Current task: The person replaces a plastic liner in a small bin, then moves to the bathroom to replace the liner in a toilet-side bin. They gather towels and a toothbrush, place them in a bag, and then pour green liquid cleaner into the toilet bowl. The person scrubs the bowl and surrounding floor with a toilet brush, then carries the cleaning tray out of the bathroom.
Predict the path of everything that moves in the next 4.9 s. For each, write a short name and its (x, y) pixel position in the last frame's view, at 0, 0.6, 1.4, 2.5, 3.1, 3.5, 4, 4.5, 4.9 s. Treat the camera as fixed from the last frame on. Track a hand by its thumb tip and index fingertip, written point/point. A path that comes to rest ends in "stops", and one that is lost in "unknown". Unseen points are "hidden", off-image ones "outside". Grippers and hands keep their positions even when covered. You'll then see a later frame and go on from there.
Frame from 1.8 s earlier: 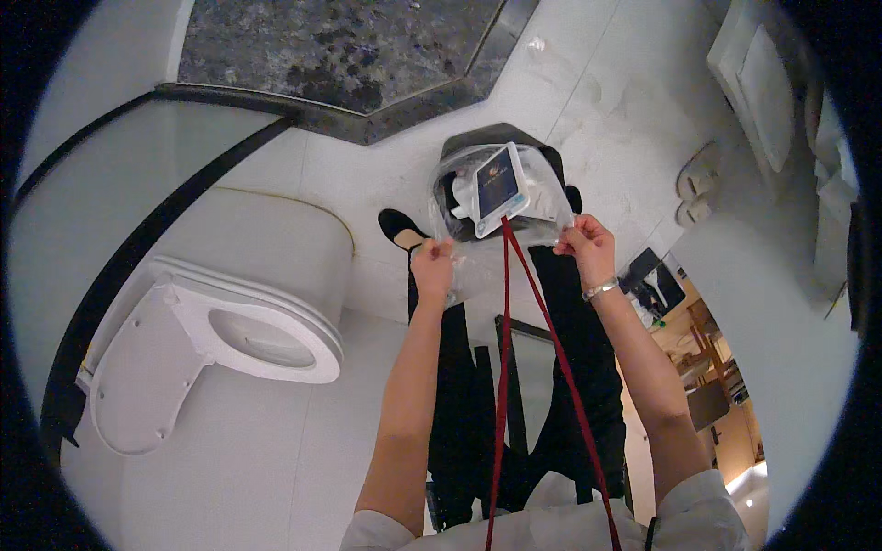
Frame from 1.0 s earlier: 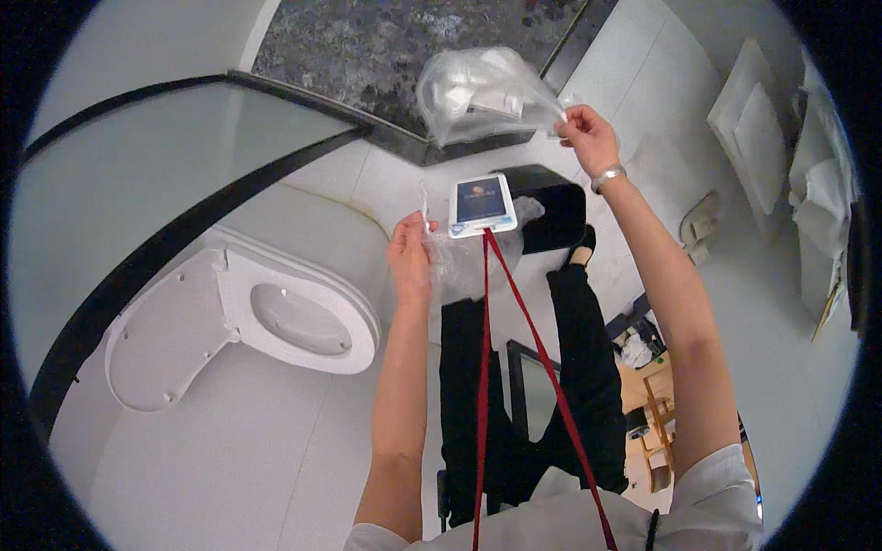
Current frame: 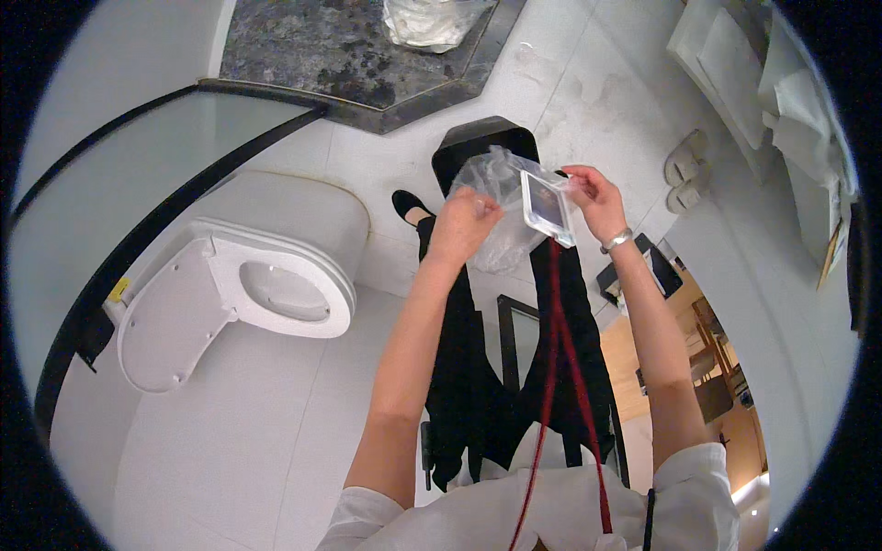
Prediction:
empty clear bin liner: (496, 214) (562, 204) (545, 196) (500, 179) (472, 148) (473, 166) (416, 173) (289, 174) (289, 174)
small black trash bin: (482, 154) (482, 154) (482, 154) (482, 154) (472, 145) (474, 159) (420, 171) (295, 167) (295, 167)
left hand: (500, 214)/(489, 208) (498, 195)/(504, 199) (530, 289)/(527, 274) (467, 230)/(455, 220) (433, 155)/(422, 139) (427, 146)/(424, 157) (418, 280)/(418, 281) (406, 326)/(406, 318) (397, 328)/(396, 321)
right hand: (570, 190)/(566, 173) (595, 249)/(596, 226) (504, 194)/(510, 148) (545, 198)/(553, 170) (527, 170)/(530, 119) (527, 156)/(525, 140) (481, 178)/(479, 152) (367, 132)/(385, 125) (420, 25)/outside

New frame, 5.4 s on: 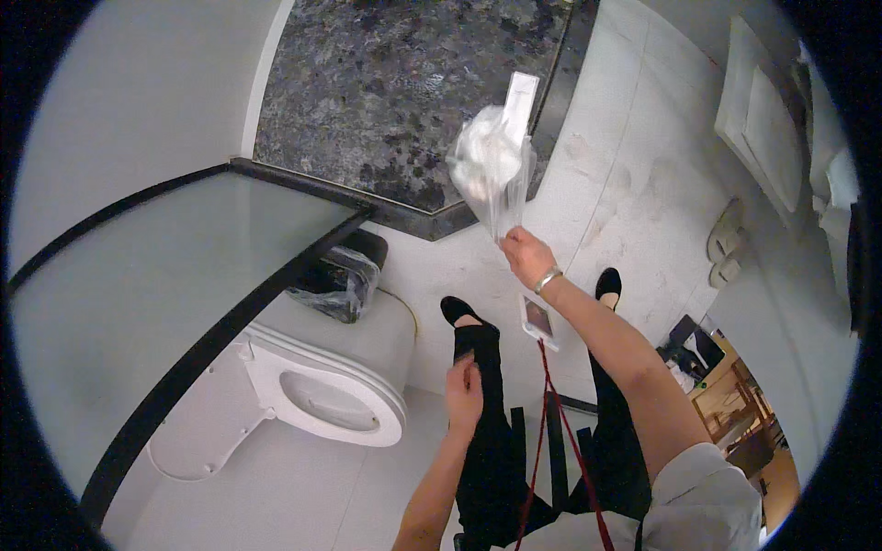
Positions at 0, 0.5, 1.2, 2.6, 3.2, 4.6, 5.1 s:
clear plastic bag of white trash: (491, 158) (507, 173) (586, 319) hidden hidden hidden hidden
left hand: (474, 369)/(472, 358) (503, 229)/(491, 206) (506, 328)/(530, 340) unknown
right hand: (508, 251)/(505, 248) (533, 292)/(525, 285) (590, 335)/(598, 321) (686, 516)/(707, 500) (850, 310)/(850, 301) unknown

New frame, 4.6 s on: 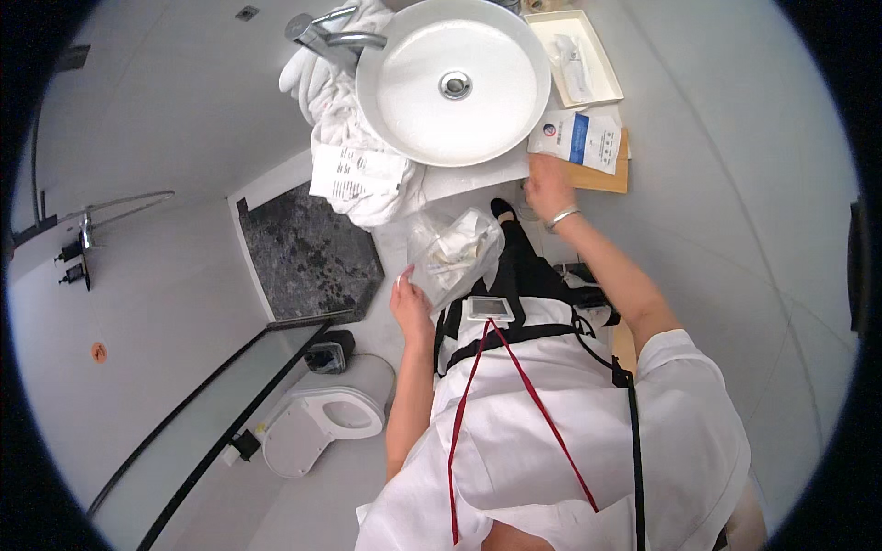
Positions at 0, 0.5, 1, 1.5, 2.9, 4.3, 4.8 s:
clear plastic bag of white trash: (455, 252) (458, 243) (466, 241) (476, 252) (474, 229) (478, 230) (501, 230)
white packet with blue stripe: (576, 139) (581, 129) (575, 139) (513, 215) (491, 225) hidden hidden
rectangular wooden lid: (595, 171) (595, 171) (595, 171) (595, 171) (595, 171) (573, 158) (592, 150)
left hand: (403, 277)/(414, 267) (411, 262)/(422, 255) (416, 260)/(429, 255) (421, 256)/(435, 246) (423, 250)/(436, 243) (438, 252)/(436, 243) (474, 236)/(475, 229)
right hand: (531, 178)/(530, 159) (580, 142)/(573, 128) (556, 148)/(554, 141) (517, 226)/(508, 213) (575, 83)/(570, 76) (587, 182)/(584, 184) (618, 194)/(612, 197)

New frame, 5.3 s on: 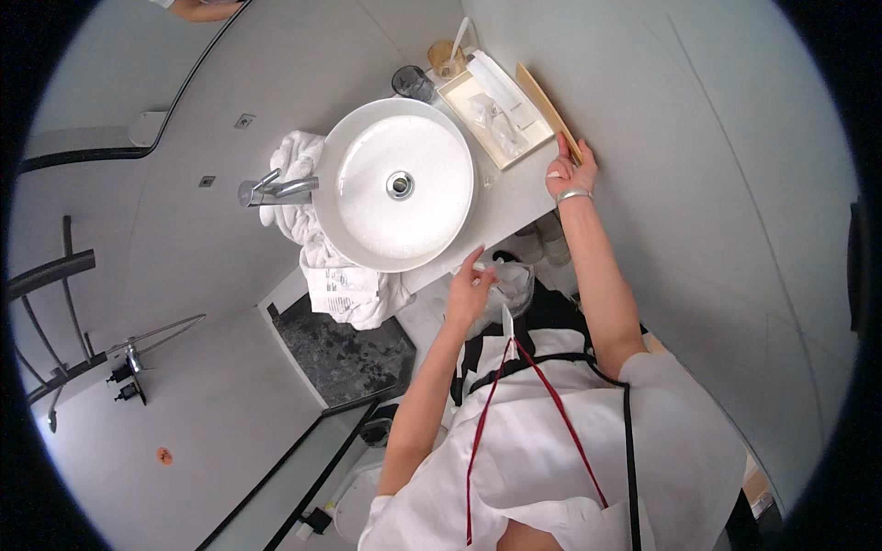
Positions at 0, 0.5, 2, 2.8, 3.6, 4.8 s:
clear plastic bag of white trash: (507, 289) (542, 243) (460, 305) (465, 383) (430, 340) (417, 379)
rectangular wooden lid: (549, 110) (544, 107) (525, 109) stops
white toothbrush: (458, 39) (458, 39) (508, 248) (435, 394) (415, 396) (412, 412)
left hand: (492, 272)/(478, 247) (516, 187)/(506, 172) (441, 331)/(449, 325) (426, 395)/(436, 377) (403, 392)/(418, 385) (400, 413)/(415, 403)
right hand: (581, 140)/(567, 138) (582, 139)/(569, 137) (534, 215)/(528, 226) (464, 369)/(442, 373) (509, 136)/(516, 107) (435, 280)/(417, 259)

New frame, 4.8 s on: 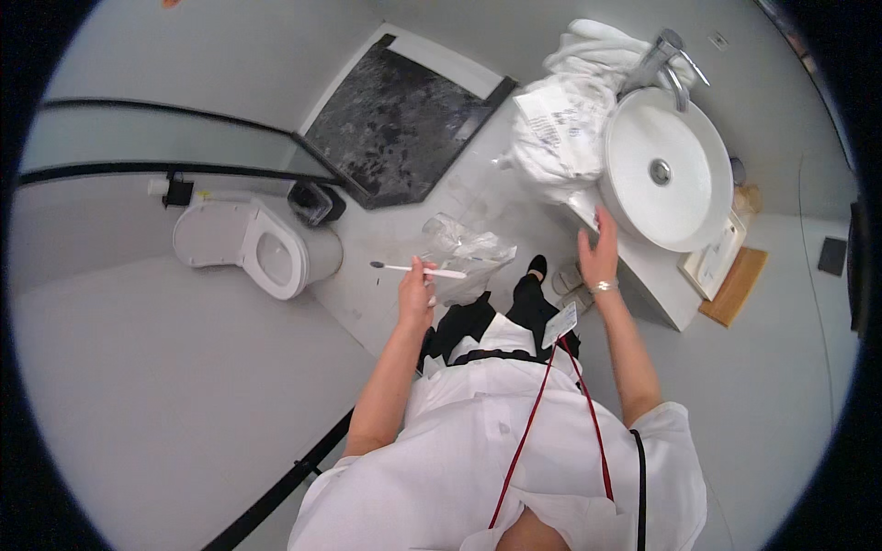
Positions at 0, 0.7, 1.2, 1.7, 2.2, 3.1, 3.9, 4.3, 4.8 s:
clear plastic bag of white trash: (466, 259) (423, 242) (389, 253) (392, 302) (413, 294) (418, 287) (375, 278) (387, 257) (404, 242)
white toothbrush: (419, 270) (402, 262) (374, 287) (406, 333) (419, 324) (430, 314) (397, 320) (365, 289) (335, 262)
white plastic wrapper with printed text: (554, 121) (490, 191) (435, 281) (406, 227) (389, 256) (398, 254) (411, 271) (401, 257) (383, 227)
bundle of white towels: (572, 103) (572, 103) (572, 103) (572, 103) (572, 103) (572, 103) (572, 103) (572, 103) (619, 128)
left hand: (413, 259)/(433, 269) (389, 249)/(409, 242) (370, 278)/(391, 271) (401, 328)/(412, 318) (419, 322)/(422, 311) (426, 310)/(434, 299) (394, 316)/(408, 304) (354, 283)/(371, 271) (317, 252)/(341, 242)
right hand: (584, 236)/(599, 211) (483, 236)/(485, 220) (456, 281)/(449, 277) (427, 220)/(422, 216) (402, 251)/(396, 249) (404, 251)/(403, 246) (420, 287)/(421, 290) (417, 266)/(422, 247) (600, 206)/(614, 172)

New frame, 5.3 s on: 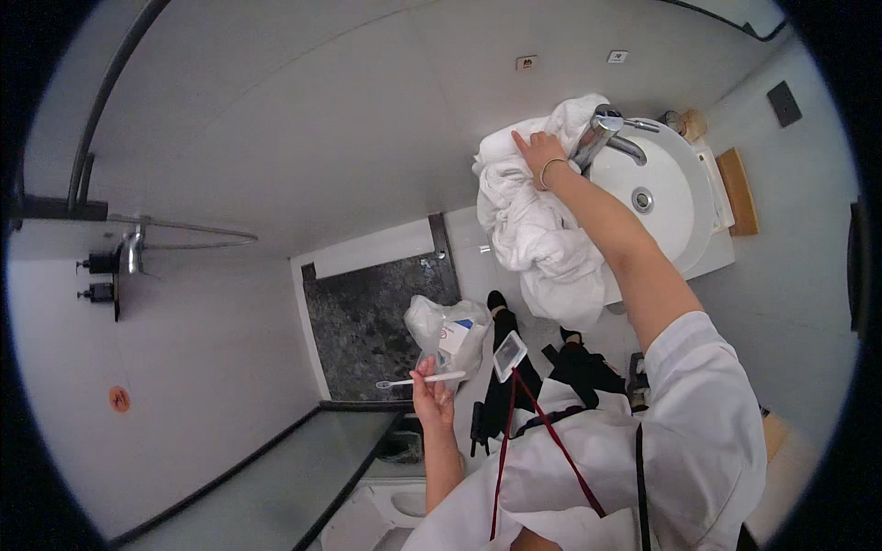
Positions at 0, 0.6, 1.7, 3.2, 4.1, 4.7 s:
clear plastic bag of white trash: (444, 335) hidden (596, 482) (636, 435) (638, 444) (586, 502)
white toothbrush: (420, 380) hidden (539, 498) hidden (666, 421) (616, 500)
bundle of white towels: (537, 214) (468, 395) (413, 499) (606, 431) (641, 321) (657, 408)
white cleaning cloth: (662, 369) (662, 369) (662, 369) (646, 402) (662, 413) (662, 413)
green plastic bottle: hidden hidden hidden (688, 398) (612, 486) (442, 516)
left hand: (411, 376)/(425, 365) (429, 363)/(451, 349) (538, 492)/(548, 496) (646, 459)/(639, 466) (658, 428)/(653, 427) (610, 501)/(608, 495)
right hand: (544, 180)/(523, 140) (572, 475)/(555, 458) (614, 501)/(624, 490) (669, 408)/(667, 408) (619, 480)/(608, 487) (448, 519)/(437, 513)

